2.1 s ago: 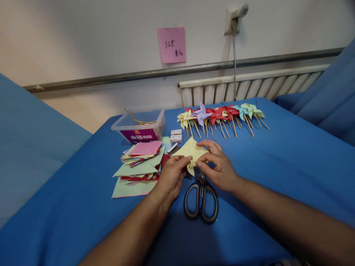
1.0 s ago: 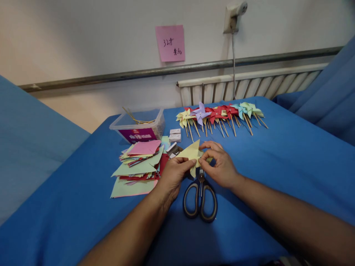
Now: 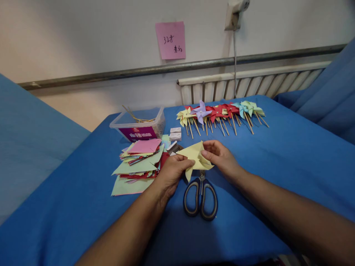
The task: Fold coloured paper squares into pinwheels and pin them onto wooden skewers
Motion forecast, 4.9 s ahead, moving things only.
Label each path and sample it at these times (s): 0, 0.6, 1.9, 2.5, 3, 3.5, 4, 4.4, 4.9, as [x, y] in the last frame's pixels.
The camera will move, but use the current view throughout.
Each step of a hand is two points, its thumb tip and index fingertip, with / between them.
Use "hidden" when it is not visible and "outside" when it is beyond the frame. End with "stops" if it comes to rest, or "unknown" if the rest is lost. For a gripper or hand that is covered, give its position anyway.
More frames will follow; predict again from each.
yellow folded paper pinwheel without a stick: [196, 157] [199, 162] [190, 150] [194, 154] [194, 155] [194, 156] [198, 162] [200, 172] [201, 153]
left hand: [197, 162]/[193, 165] [197, 165]/[193, 165] [190, 153]/[190, 147] [195, 156]/[194, 151] [196, 157]/[195, 153] [196, 159]/[196, 155] [199, 164]/[201, 161] [199, 174]/[199, 171] [198, 157]/[196, 157]
right hand: [201, 153]/[202, 147] [197, 163]/[199, 153] [197, 164]/[195, 162] [201, 160]/[202, 162] [201, 161]/[202, 163] [201, 161]/[202, 163] [202, 153]/[201, 147] [198, 170]/[196, 160] [203, 150]/[208, 147]

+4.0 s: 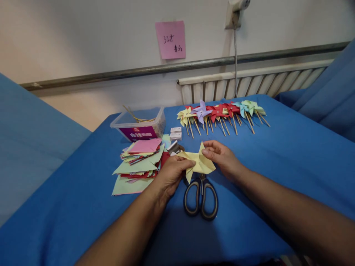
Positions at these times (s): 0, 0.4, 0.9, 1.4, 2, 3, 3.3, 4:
yellow folded paper pinwheel without a stick: [199, 162] [200, 172] [201, 152] [199, 155] [193, 154] stops
left hand: [199, 164]/[201, 161] [199, 174]/[199, 171] [198, 157]/[196, 157] [199, 157]/[198, 156] [193, 154]/[194, 154] [194, 156]/[193, 153] stops
right hand: [202, 152]/[201, 146] [198, 170]/[196, 159] [203, 150]/[208, 146] [200, 152]/[205, 149] [202, 153]/[205, 144] [199, 160]/[200, 162] stops

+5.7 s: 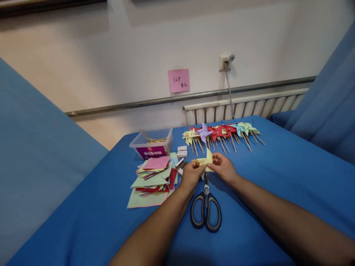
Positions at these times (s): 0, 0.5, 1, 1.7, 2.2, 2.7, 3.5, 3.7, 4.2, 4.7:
yellow folded paper pinwheel without a stick: [206, 162] [179, 149] [180, 149] [182, 151] [182, 150] [181, 150] [202, 162] stops
left hand: [207, 165]/[204, 168] [179, 150]/[177, 153] [179, 152]/[178, 154] [182, 153]/[181, 155] [182, 153]/[180, 155] [181, 151]/[180, 151] [202, 164]/[200, 166] stops
right hand: [207, 164]/[209, 159] [199, 170]/[195, 168] [186, 170]/[186, 165] [185, 165]/[184, 164] [184, 168]/[182, 165] [183, 160]/[179, 155] [216, 167]/[213, 167] [213, 166]/[212, 167] [209, 170]/[207, 171] [212, 172]/[212, 174]

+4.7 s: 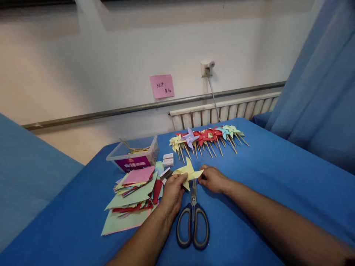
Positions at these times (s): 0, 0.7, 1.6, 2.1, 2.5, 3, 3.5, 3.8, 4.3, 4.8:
purple pinwheel on a skewer: [190, 137] [190, 137] [190, 135] [189, 145] stops
right hand: [201, 182]/[201, 184] [200, 158]/[199, 158] [195, 148]/[197, 150] [194, 157]/[196, 158] [194, 156]/[196, 158] [201, 165]/[200, 167] [208, 156]/[210, 155] [211, 156]/[213, 157] [212, 159]/[213, 159] [201, 156]/[202, 156]

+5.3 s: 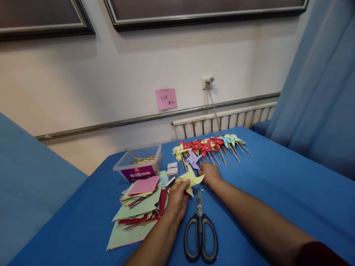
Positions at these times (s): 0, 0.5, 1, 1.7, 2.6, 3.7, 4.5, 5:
purple pinwheel on a skewer: [193, 160] [196, 150] [192, 148] [193, 146] [188, 151] stops
yellow pinwheel on a skewer: [180, 151] [180, 151] [180, 151] [180, 151] [180, 151] [171, 153] [171, 153] [174, 155]
right hand: [200, 170]/[202, 170] [199, 162]/[201, 165] [197, 158]/[199, 161] [196, 155]/[197, 160] [183, 172]/[187, 172] [180, 169]/[183, 170] stops

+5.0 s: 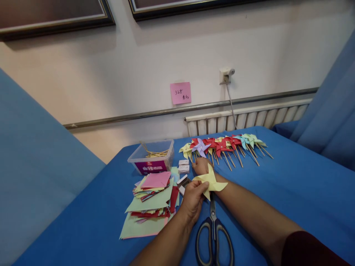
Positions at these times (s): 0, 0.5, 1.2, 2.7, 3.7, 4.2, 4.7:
yellow folded paper pinwheel without a stick: [211, 181] [211, 181] [209, 180] [208, 178] [207, 182] [208, 178] [204, 175]
left hand: [210, 182]/[210, 183] [209, 182]/[209, 183] [208, 181]/[208, 183] [209, 180]/[208, 182] [208, 183]/[207, 188] [208, 181]/[206, 185] [204, 177]/[202, 181]
right hand: [193, 163]/[196, 167] [193, 166]/[195, 168] [220, 167]/[211, 178] [209, 178]/[212, 180] [207, 181]/[212, 184] [218, 167]/[215, 178] [218, 188]/[219, 187]

